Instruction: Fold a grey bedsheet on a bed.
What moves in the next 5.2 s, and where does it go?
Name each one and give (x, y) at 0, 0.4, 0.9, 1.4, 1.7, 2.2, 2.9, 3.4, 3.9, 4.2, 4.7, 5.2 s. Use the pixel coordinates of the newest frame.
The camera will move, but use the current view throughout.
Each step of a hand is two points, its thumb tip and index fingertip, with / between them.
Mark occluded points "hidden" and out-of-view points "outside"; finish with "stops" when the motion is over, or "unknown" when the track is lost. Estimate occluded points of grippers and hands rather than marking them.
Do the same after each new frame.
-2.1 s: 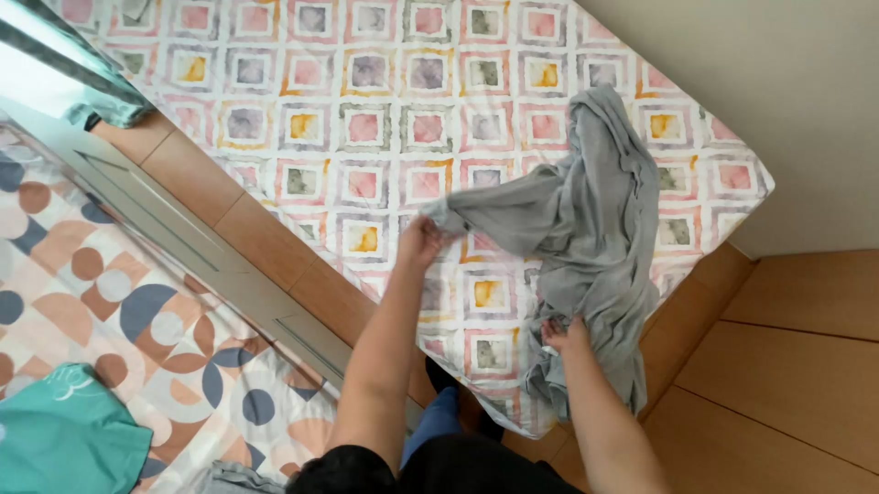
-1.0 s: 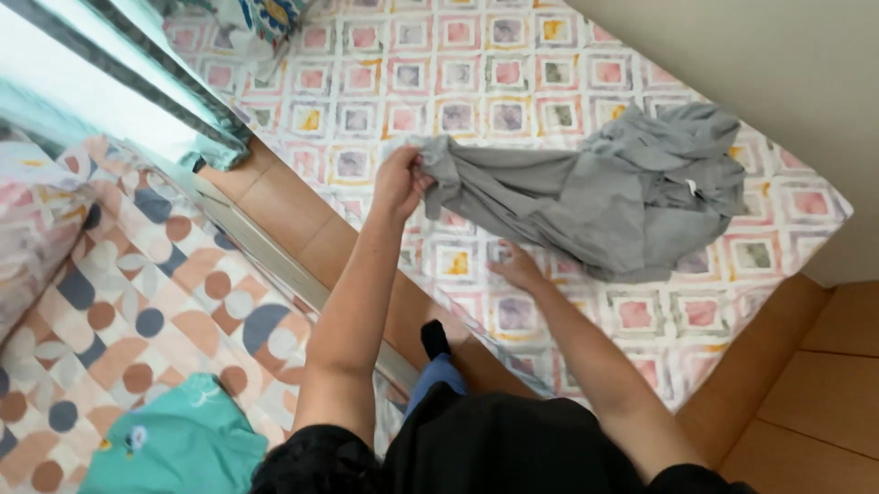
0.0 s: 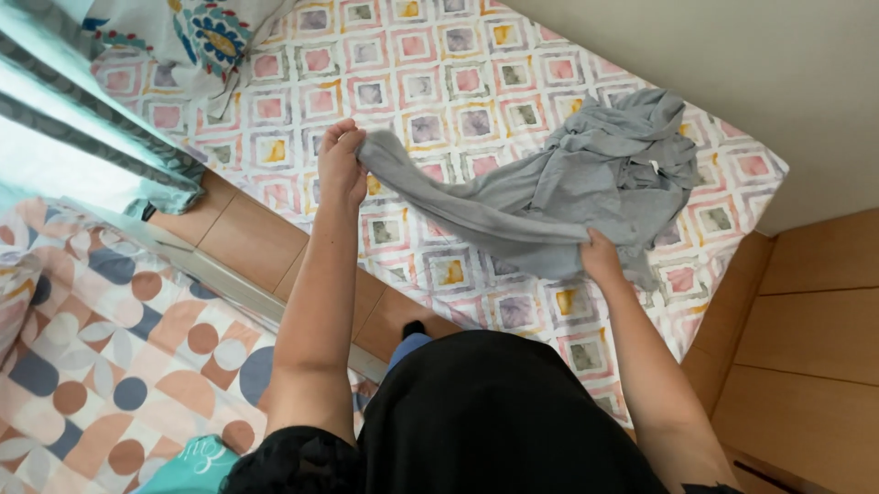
grey bedsheet: (584, 192) (539, 164) (486, 179) (490, 186) (477, 188) (453, 168) (430, 150) (428, 103) (417, 87) (411, 74) (371, 2) outside
left hand: (359, 130)/(350, 122) (354, 91)/(352, 83) (284, 85)/(285, 76) (297, 173)/(299, 170) (300, 159)/(306, 157) (335, 175)/(333, 175) (266, 62)/(274, 61) (291, 142)/(322, 131) (306, 91)/(324, 100) (303, 5)/(321, 15) outside outside
right hand: (585, 238)/(588, 225) (583, 164)/(576, 160) (453, 267)/(473, 261) (431, 303)/(441, 305) (406, 281)/(414, 286) (356, 239)/(369, 251) (362, 252)/(364, 254) (346, 121)/(358, 145) (348, 94)/(353, 100) (347, 145)/(364, 133) (431, 208)/(433, 217) (488, 153)/(495, 128)

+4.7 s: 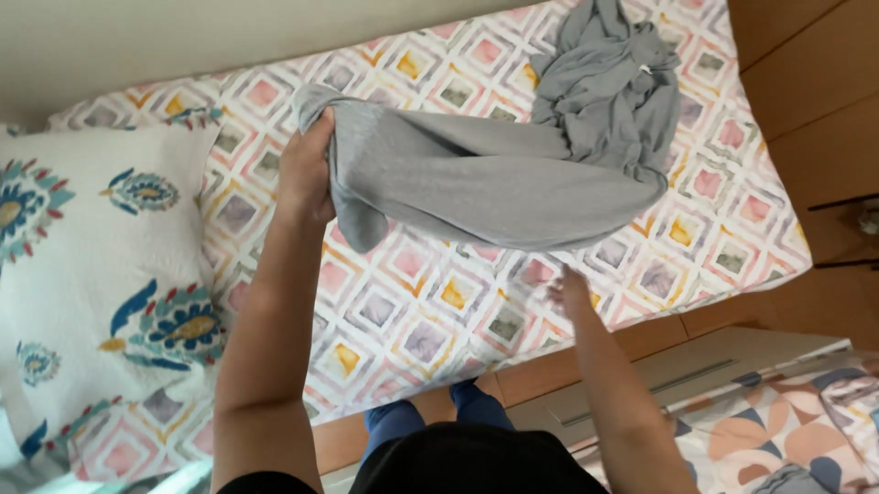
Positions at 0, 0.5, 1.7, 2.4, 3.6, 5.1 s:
grey bedsheet: (536, 165) (451, 97) (493, 182) (497, 198) (479, 167) (476, 151)
left hand: (320, 108)/(344, 105) outside (403, 291)/(423, 297) (416, 289)/(428, 278) (471, 279)/(476, 275) (495, 218)/(501, 223)
right hand: (565, 263)/(563, 268) (619, 182)/(596, 154) (621, 278)/(612, 271) (625, 365)/(626, 344) (552, 235)/(520, 223) (557, 200)/(522, 207)

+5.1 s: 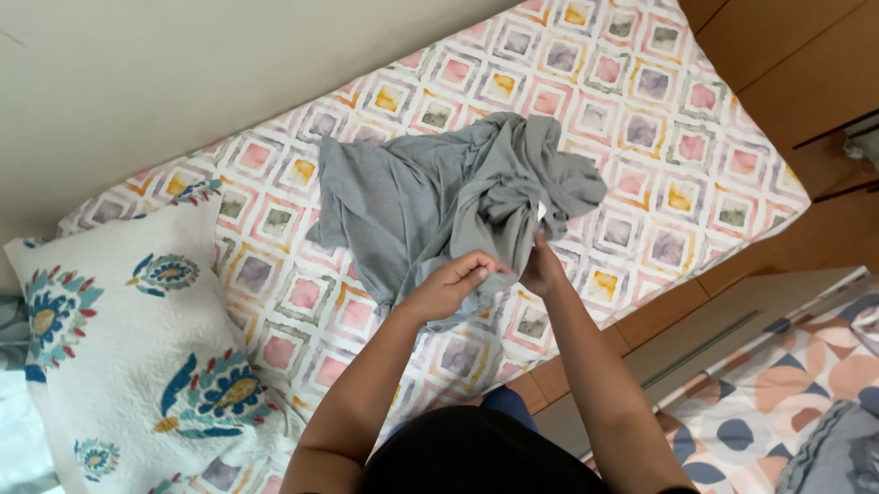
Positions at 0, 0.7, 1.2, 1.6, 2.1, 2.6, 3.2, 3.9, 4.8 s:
grey bedsheet: (453, 206) (454, 203) (454, 199) (472, 224) (532, 207) (479, 235) (467, 247) (502, 224) (518, 229)
left hand: (488, 272)/(494, 276) (514, 279)/(496, 229) (489, 249)/(506, 222) (402, 221)/(401, 205) (404, 248)/(397, 236) (380, 292)/(376, 273) (490, 291)/(480, 265) (445, 253)/(435, 241) (486, 300)/(481, 289)
right hand: (541, 228)/(509, 241) (509, 243)/(510, 246) (539, 231)/(519, 240) (621, 166)/(609, 157) (805, 64)/(789, 49) (637, 164)/(637, 155) (511, 279)/(495, 262) unknown

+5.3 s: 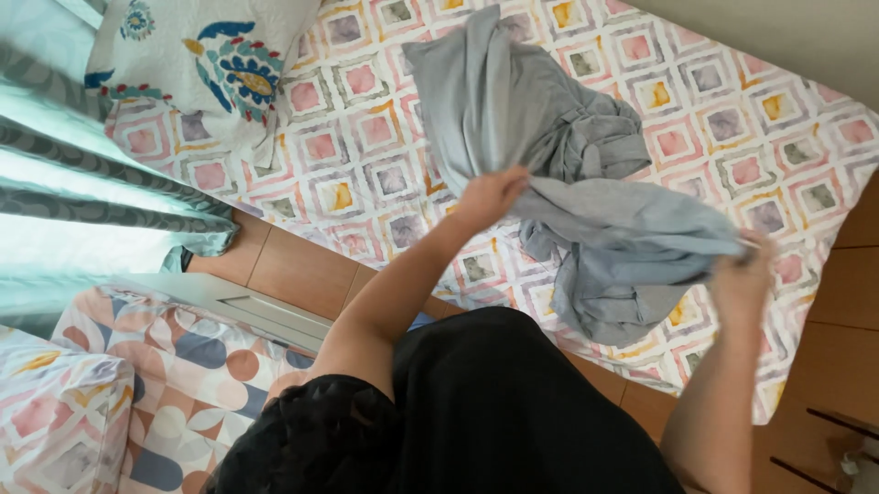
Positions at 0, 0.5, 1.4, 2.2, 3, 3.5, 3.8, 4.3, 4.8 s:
grey bedsheet: (570, 192) (534, 174) (516, 200) (498, 198) (469, 182) (409, 181) (459, 184) (491, 195) (498, 183)
left hand: (525, 186)/(526, 181) (514, 235)/(516, 191) (403, 256)/(403, 252) (439, 173)/(432, 162) (421, 108)/(427, 111) (228, 49)/(241, 53) (274, 46)/(273, 43) (424, 30)/(426, 27) (425, 1)/outside
right hand: (724, 254)/(740, 230) (551, 218)/(549, 204) (492, 270)/(492, 252) (410, 247)/(415, 242) (438, 121)/(430, 92) (439, 124)/(453, 118) (498, 67)/(517, 53) (518, 72)/(521, 57) outside

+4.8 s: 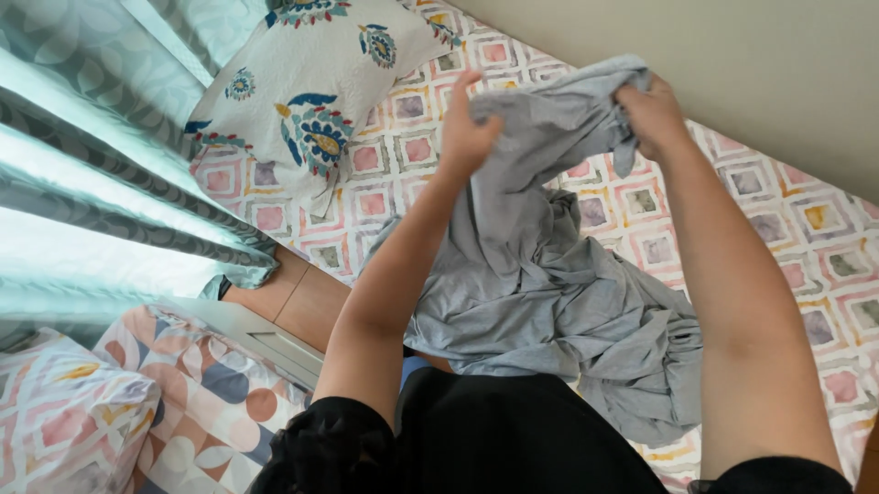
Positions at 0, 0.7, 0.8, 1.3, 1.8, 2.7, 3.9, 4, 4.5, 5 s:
grey bedsheet: (543, 281) (509, 210) (509, 193) (518, 194) (537, 142) (522, 126) (520, 142) (519, 150) (527, 207) (547, 235)
left hand: (493, 116)/(475, 80) outside outside (499, 54)/(502, 34) (484, 33)/(484, 35) (525, 18)/outside (517, 128)/(518, 112) (519, 126)/(520, 110) (522, 235)/(517, 231) (561, 320)/(558, 309)
right hand: (612, 90)/(611, 83) (565, 185)/(585, 178) (603, 153)/(615, 150) (649, 83)/(638, 99) (627, 14)/(646, 5) (598, 50)/(621, 32) (538, 106)/(552, 97) (535, 125)/(549, 116) (609, 276)/(633, 269) (662, 380)/(712, 363)

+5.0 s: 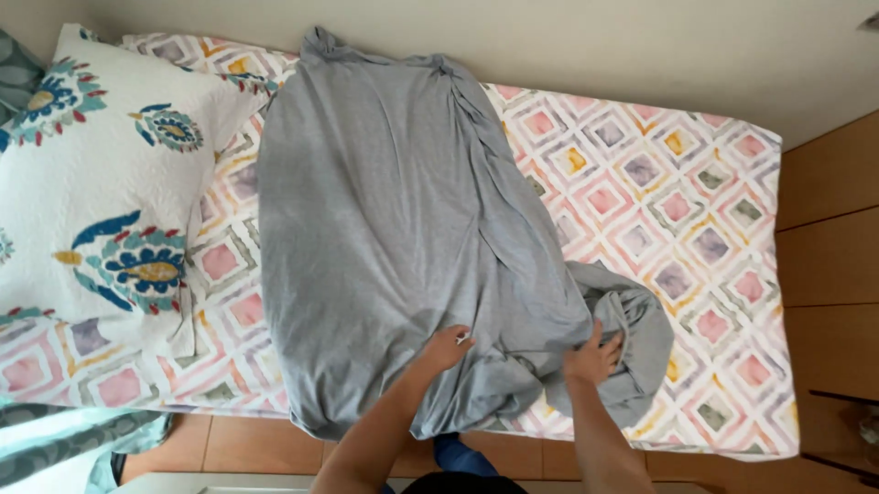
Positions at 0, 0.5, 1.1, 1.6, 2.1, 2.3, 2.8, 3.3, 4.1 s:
grey bedsheet: (433, 268) (429, 270) (470, 299) (464, 294) (517, 334) (532, 348) (555, 342) (605, 337) (725, 373)
left hand: (474, 340)/(468, 328) (522, 364)/(515, 353) (588, 363)/(591, 360) (619, 363)/(622, 361) (725, 423)/(674, 389) (719, 413)/(693, 384) (776, 422)/(769, 393) (809, 425)/(799, 416) (875, 407)/(845, 397)
right hand: (571, 348)/(600, 319) (565, 351)/(564, 353) (617, 386)/(617, 356) (607, 342)/(600, 332) (668, 364)/(650, 349) (715, 371)/(692, 357) (676, 380)/(674, 338) (677, 365)/(662, 374) outside/(867, 316)

